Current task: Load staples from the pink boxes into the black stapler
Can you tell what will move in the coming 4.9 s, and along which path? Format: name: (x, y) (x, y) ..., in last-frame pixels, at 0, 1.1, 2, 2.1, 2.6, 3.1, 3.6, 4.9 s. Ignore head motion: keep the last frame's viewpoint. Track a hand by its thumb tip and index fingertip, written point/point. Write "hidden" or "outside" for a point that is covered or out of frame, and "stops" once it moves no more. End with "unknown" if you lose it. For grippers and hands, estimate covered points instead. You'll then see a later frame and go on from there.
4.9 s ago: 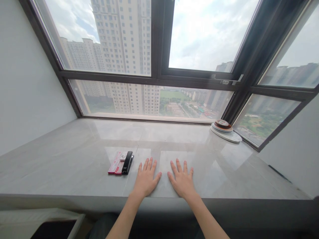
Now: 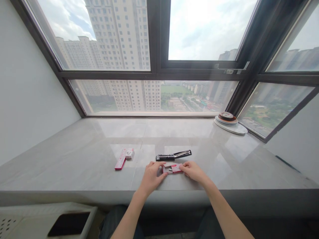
left hand: (166, 173)/(167, 163) (166, 174)/(166, 162) (163, 165)/(160, 159) (163, 167)/(161, 161) (162, 167)/(160, 162) (161, 165)/(164, 162) (161, 165)/(163, 162) (165, 164)/(165, 162)
right hand: (180, 166)/(182, 171) (177, 168)/(177, 168) (170, 166)/(168, 164) (167, 163)/(166, 162) (165, 161)/(163, 162) (170, 161)/(169, 163) (168, 160)/(168, 162) (166, 158)/(167, 161)

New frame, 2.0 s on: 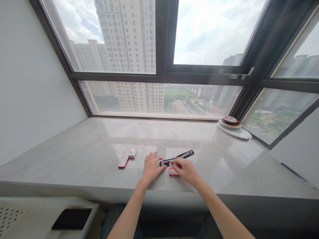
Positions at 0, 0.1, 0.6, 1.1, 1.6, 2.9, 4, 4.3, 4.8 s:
right hand: (173, 166)/(171, 165) (170, 163)/(169, 162) (168, 162)/(165, 162) (173, 162)/(172, 164) (171, 160)/(171, 163) (169, 159)/(170, 162) (187, 163)/(188, 164) (184, 156)/(182, 154) (172, 161)/(171, 160)

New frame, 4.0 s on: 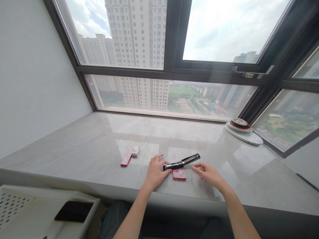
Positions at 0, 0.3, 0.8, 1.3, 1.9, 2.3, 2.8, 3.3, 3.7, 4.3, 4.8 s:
black stapler: (180, 164) (181, 166) (174, 163) (193, 167) (182, 169) stops
pink staple box: (179, 175) (179, 175) (179, 175) (172, 173) (182, 179) stops
pink staple box: (126, 160) (126, 160) (126, 160) (126, 160) (126, 160) (135, 165) (178, 173) (178, 175) stops
pink staple box: (130, 150) (130, 150) (130, 150) (130, 150) (130, 150) (130, 150) (130, 150) (130, 150) (134, 165) (175, 171) (175, 171)
small white patterned box: (136, 151) (136, 151) (136, 151) (136, 151) (136, 151) (136, 151) (136, 151) (136, 151) (136, 151) (136, 151) (159, 153)
left hand: (170, 170)/(169, 164) (172, 170)/(171, 164) (167, 169)/(170, 160) (170, 177)/(180, 169) (164, 169)/(164, 158) (139, 168)/(136, 159) (177, 183)/(179, 166) (137, 148)/(140, 144) (137, 171)/(135, 160) (171, 172)/(171, 158) (160, 152)/(159, 151)
right hand: (192, 166)/(193, 168) (190, 159)/(188, 156) (176, 163)/(175, 162) (193, 163)/(191, 163) (184, 166)/(183, 163) (183, 167)/(184, 162) (183, 167)/(181, 167) (183, 167)/(181, 167) (182, 167)/(181, 167) (184, 169)/(185, 166) (178, 184)/(181, 167)

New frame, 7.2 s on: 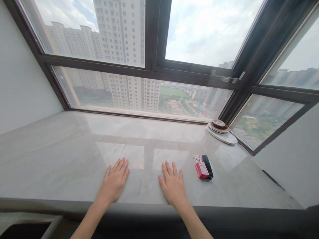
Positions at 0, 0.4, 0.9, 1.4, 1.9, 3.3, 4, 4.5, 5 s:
black stapler: (208, 166) (208, 166) (208, 166) (208, 166) (208, 166) (163, 173) (162, 175) (162, 176) (152, 173)
pink staple box: (203, 177) (203, 177) (203, 177) (203, 177) (203, 177) (138, 172) (136, 171) (139, 170) (147, 183)
pink staple box: (203, 174) (203, 174) (203, 174) (203, 174) (203, 174) (139, 168) (121, 161) stops
pink staple box: (202, 169) (202, 169) (202, 169) (202, 169) (202, 169) (139, 165) (112, 163) (109, 173) (109, 173)
small white patterned box: (198, 159) (198, 159) (198, 159) (198, 159) (198, 159) (141, 157) stops
left hand: (127, 172)/(130, 162) (130, 173)/(131, 160) (141, 174)/(141, 160) (144, 178)/(142, 162) (146, 180)/(145, 164) (142, 169)/(136, 163) (115, 164)/(111, 162) (138, 172)/(137, 165) (143, 195)/(146, 179)
right hand: (161, 176)/(163, 164) (161, 176)/(163, 164) (160, 177)/(162, 164) (159, 178)/(162, 165) (159, 178)/(161, 165) (164, 168)/(164, 174) (163, 171)/(163, 174) (163, 171)/(166, 168) (157, 173)/(154, 165)

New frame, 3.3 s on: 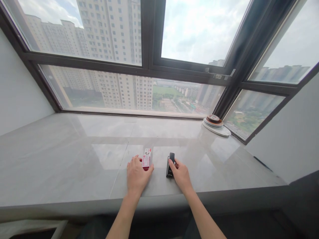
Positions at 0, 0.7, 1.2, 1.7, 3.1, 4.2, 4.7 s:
black stapler: (170, 165) (170, 167) (170, 168) (162, 164) (159, 167) stops
pink staple box: (146, 167) (143, 166) (146, 166) (156, 176) (156, 177) (146, 178) (153, 179)
pink staple box: (146, 164) (127, 159) stops
pink staple box: (146, 161) (119, 161) (116, 171) stops
left hand: (150, 164)/(143, 159) (123, 162)/(118, 160) (147, 167)/(145, 160) (154, 187)/(156, 172) (149, 185)/(150, 177) (145, 186)/(146, 172) (143, 183)/(141, 178)
right hand: (171, 161)/(170, 167) (170, 163)/(170, 167) (170, 163)/(172, 161) (165, 166)/(161, 159) (165, 173)/(166, 178) (143, 168)/(143, 169) (161, 175)/(162, 177)

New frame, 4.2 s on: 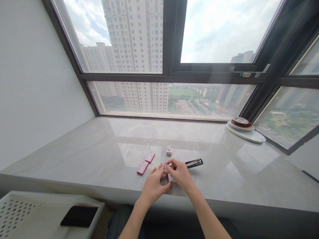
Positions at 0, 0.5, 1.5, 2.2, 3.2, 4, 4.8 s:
black stapler: (188, 165) (188, 165) (177, 166) (174, 165) (186, 165) (143, 159) (143, 159)
pink staple box: (169, 177) (176, 178) (181, 177) (161, 177) hidden hidden (136, 164)
small white patterned box: (169, 150) (169, 150) (169, 150) (169, 150) (171, 149) (138, 155) (139, 154)
left hand: (169, 184)/(170, 171) (167, 180)/(166, 175) (174, 174)/(173, 174) (163, 176)/(162, 176) (173, 156)/(174, 149) (138, 158)/(141, 153) (169, 170)/(170, 162)
right hand: (168, 167)/(167, 168) (184, 175)/(185, 178) (176, 161)/(179, 159) (173, 164)/(172, 161) (184, 161)/(185, 167) (142, 161)/(143, 158) (184, 169)/(183, 159)

